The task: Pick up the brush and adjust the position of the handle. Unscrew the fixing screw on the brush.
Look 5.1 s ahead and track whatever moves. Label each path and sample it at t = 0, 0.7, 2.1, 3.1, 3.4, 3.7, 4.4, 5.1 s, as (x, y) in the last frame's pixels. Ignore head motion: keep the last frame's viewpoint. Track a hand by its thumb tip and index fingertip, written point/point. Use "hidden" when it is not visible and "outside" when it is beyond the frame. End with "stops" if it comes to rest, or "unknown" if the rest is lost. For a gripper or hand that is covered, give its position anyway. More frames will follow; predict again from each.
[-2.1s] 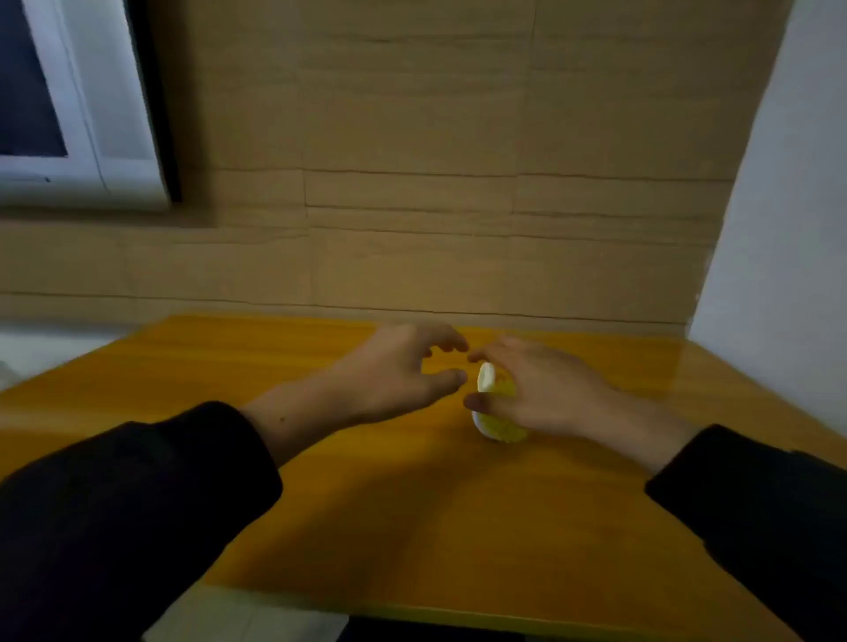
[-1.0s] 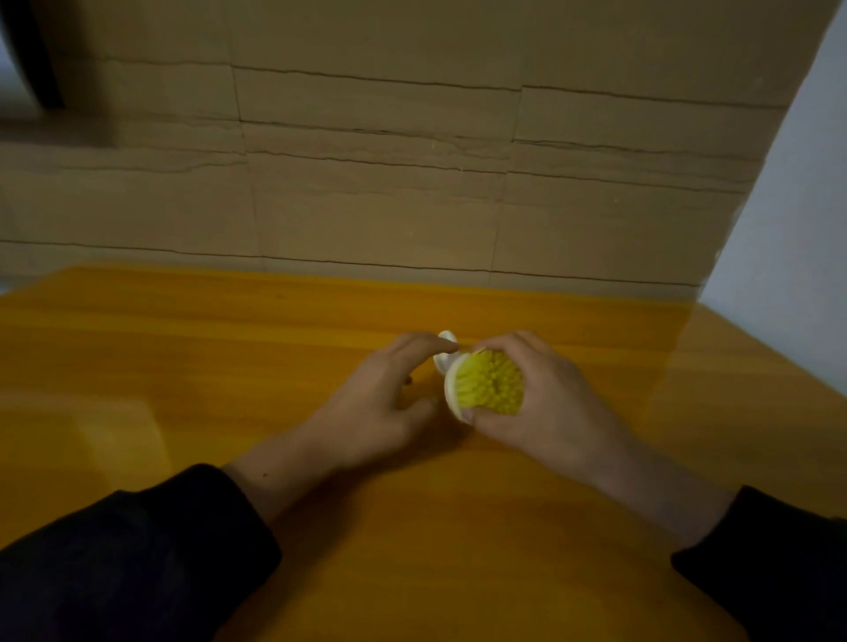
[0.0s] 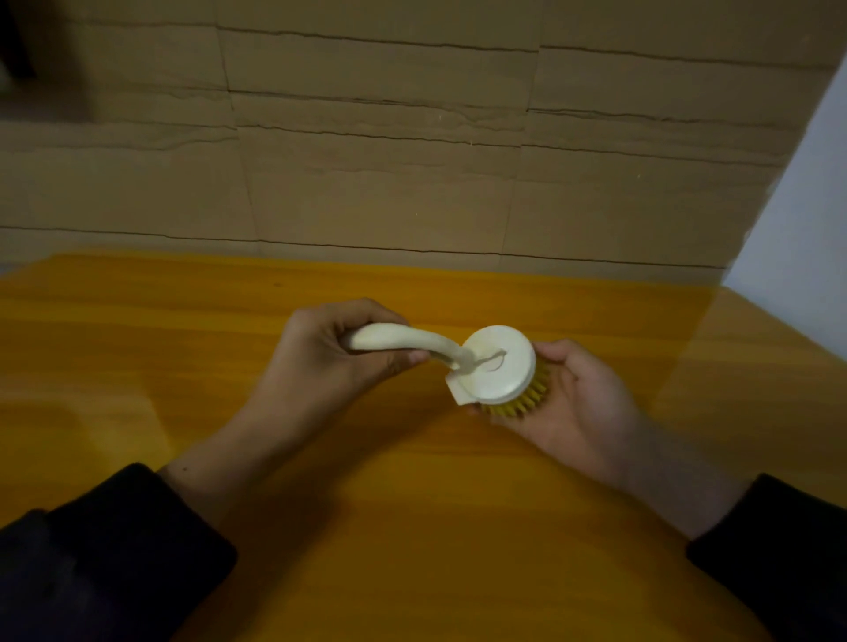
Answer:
white curved brush handle: (426, 342) (443, 354) (440, 358) (445, 359) (445, 360) (449, 362) (449, 357) (449, 355)
round brush head with yellow bristles: (504, 380) (472, 453) (475, 464) (482, 452) stops
small white fixing screw: (490, 359) hidden hidden (487, 406) (483, 404) (484, 404) (485, 408) (486, 412)
left hand: (425, 356)/(419, 337) (441, 354)/(420, 330) (474, 473)/(474, 418) (500, 466)/(477, 413) (501, 463)/(475, 415) (502, 459)/(466, 429) (495, 470)/(478, 418) (490, 470)/(489, 410)
right hand: (524, 342)/(473, 342) (472, 410)/(472, 408) (461, 414)/(467, 419) (469, 411)/(512, 419) (466, 409)/(503, 420) (469, 408)/(495, 421) (480, 412)/(494, 415) (487, 412)/(499, 413)

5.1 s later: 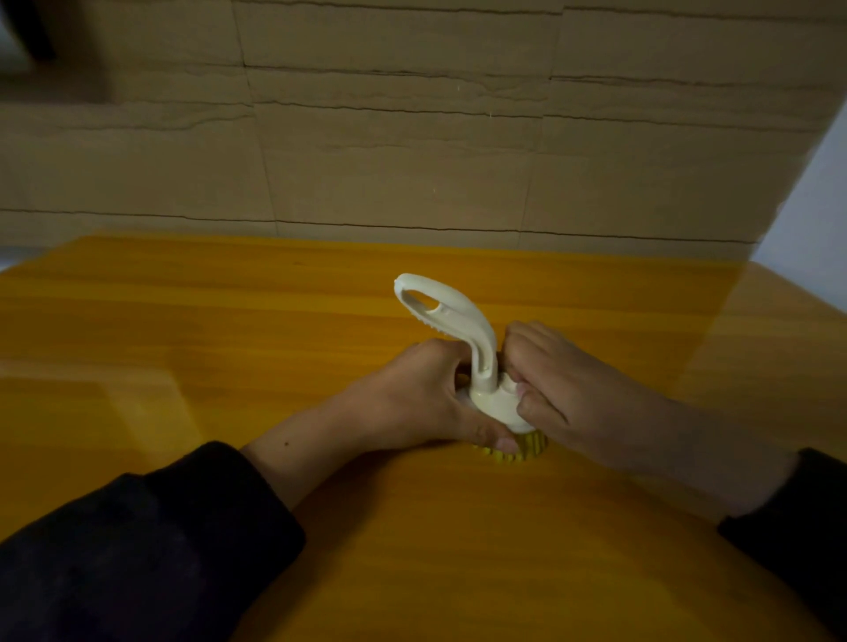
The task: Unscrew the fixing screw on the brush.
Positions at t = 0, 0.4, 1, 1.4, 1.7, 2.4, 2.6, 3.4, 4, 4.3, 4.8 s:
left hand: (516, 441)/(514, 382) (509, 443)/(520, 389) (487, 443)/(505, 398) (502, 441)/(506, 385) (524, 438)/(509, 380) (523, 433)/(512, 369) (521, 434)/(507, 374) (520, 436)/(508, 383) (521, 435)/(505, 378) (520, 435)/(509, 371) (521, 433)/(512, 372)
right hand: (513, 384)/(525, 385) (520, 389)/(526, 387) (519, 395)/(518, 397) (523, 375)/(509, 375) (497, 389)/(520, 369) (511, 382)/(514, 370) (521, 380)/(507, 370) (499, 382)/(510, 372) (510, 385)/(497, 372) (503, 379)/(509, 358) (504, 382)/(509, 370)

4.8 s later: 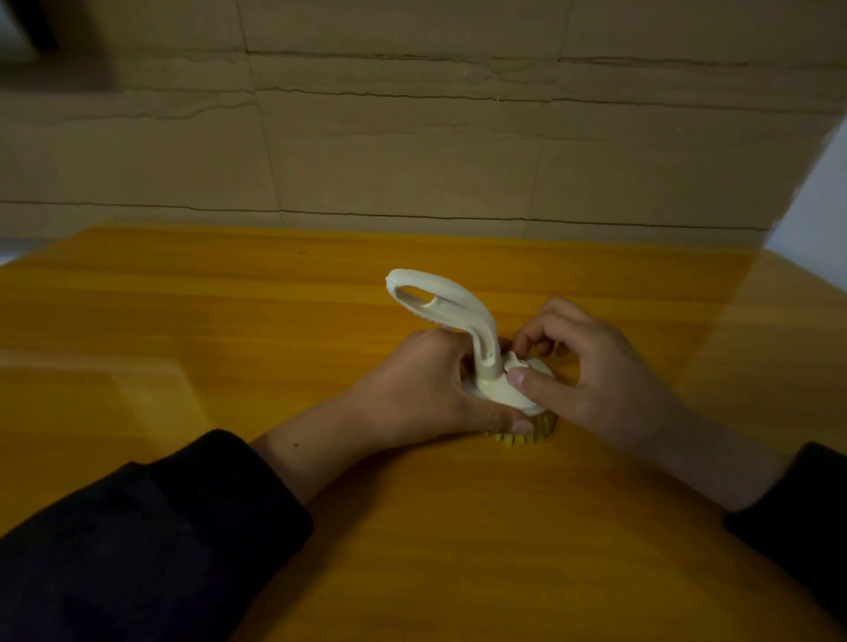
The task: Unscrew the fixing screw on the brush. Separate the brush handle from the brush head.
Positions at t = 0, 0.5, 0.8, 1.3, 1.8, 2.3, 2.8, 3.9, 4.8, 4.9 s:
small white fixing screw: (516, 363) (518, 364) (520, 363) (520, 364) (520, 361) (516, 360) (516, 362) (545, 343) (556, 363) (556, 363)
left hand: (529, 420)/(521, 359) (527, 420)/(516, 367) (528, 421)/(516, 369) (532, 421)/(515, 366) (528, 421)/(517, 358) (530, 420)/(518, 358) (529, 420)/(515, 365) (531, 423)/(514, 340) (529, 417)/(501, 353) (524, 417)/(500, 353)
right hand: (512, 369)/(517, 357) (522, 366)/(508, 351) (507, 367)/(522, 359) (512, 368)/(513, 360) (508, 371)/(520, 345) (514, 365)/(518, 354) (517, 364)/(515, 353) (539, 348)/(546, 339) (513, 388)/(504, 349) (513, 389)/(505, 352)

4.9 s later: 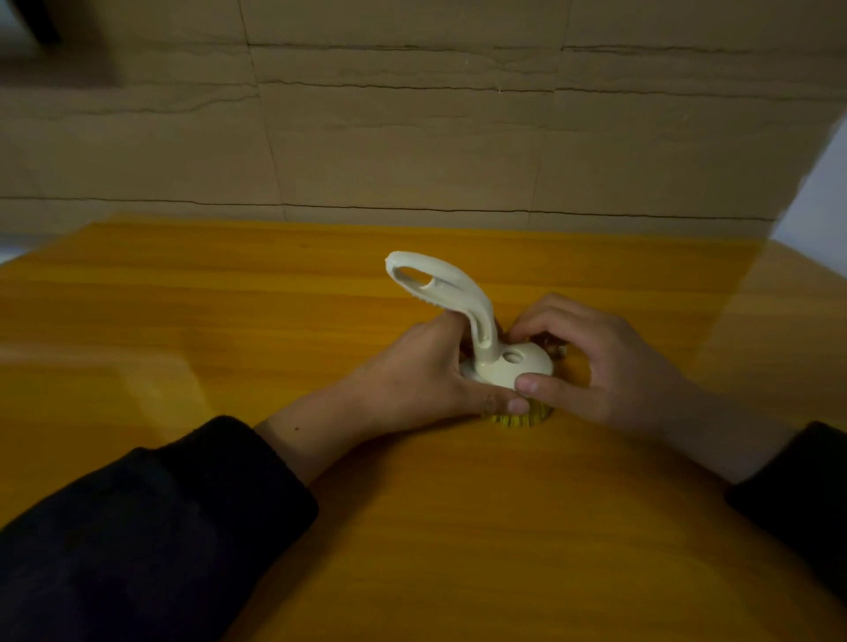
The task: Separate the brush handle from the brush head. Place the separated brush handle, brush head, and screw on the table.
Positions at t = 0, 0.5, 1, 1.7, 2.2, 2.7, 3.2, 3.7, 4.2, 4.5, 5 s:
white curved brush handle: (472, 299) (476, 301) (467, 302) (450, 304) (430, 266) (423, 284) (426, 296) (429, 307) (435, 312) stops
round brush head with yellow bristles: (513, 394) (509, 395) (506, 393) (502, 390) (503, 378) stops
left hand: (527, 404)/(503, 342) (460, 309)/(458, 295) (419, 267)/(417, 263) (394, 284)/(399, 272) (360, 252)/(368, 245) (367, 272)/(368, 268) (378, 286)/(378, 283) (377, 317)/(373, 305) (383, 312)/(396, 267) (454, 343)/(454, 305) (476, 381)/(482, 343)
right hand: (516, 376)/(508, 340) (516, 375)/(506, 344) (515, 376)/(506, 345) (512, 395)/(499, 319) (509, 399)/(533, 257) (512, 398)/(516, 283) (511, 396)/(508, 292) (515, 390)/(505, 302) (515, 405)/(501, 329) (519, 395)/(503, 333) (520, 388)/(505, 337)

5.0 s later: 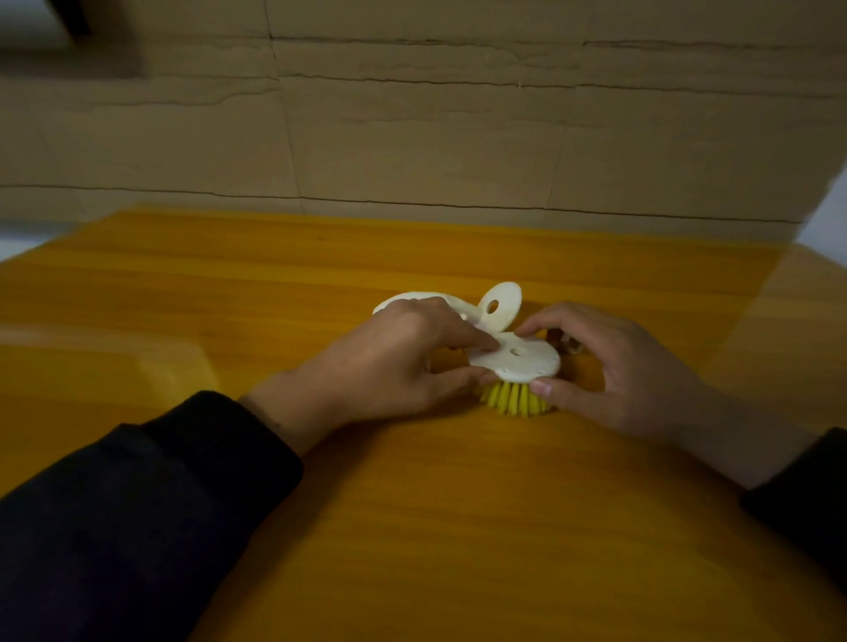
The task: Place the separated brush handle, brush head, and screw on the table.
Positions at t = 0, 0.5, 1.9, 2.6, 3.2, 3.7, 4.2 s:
white curved brush handle: (447, 302) (447, 302) (447, 302) (447, 302) (447, 302) (440, 289) (425, 296)
round brush head with yellow bristles: (515, 372) (515, 347) (521, 363) (510, 380) stops
left hand: (488, 375)/(496, 337) (473, 322)/(486, 323) (494, 385)/(508, 333) (498, 400)/(492, 349) (415, 281)/(421, 254) (398, 297)/(406, 265) (379, 289)/(389, 279)
right hand: (533, 382)/(518, 332) (536, 414)/(517, 303) (519, 406)/(507, 319) (515, 424)/(493, 327) (554, 310)/(515, 292) (548, 324)/(501, 293) (552, 305)/(519, 299)

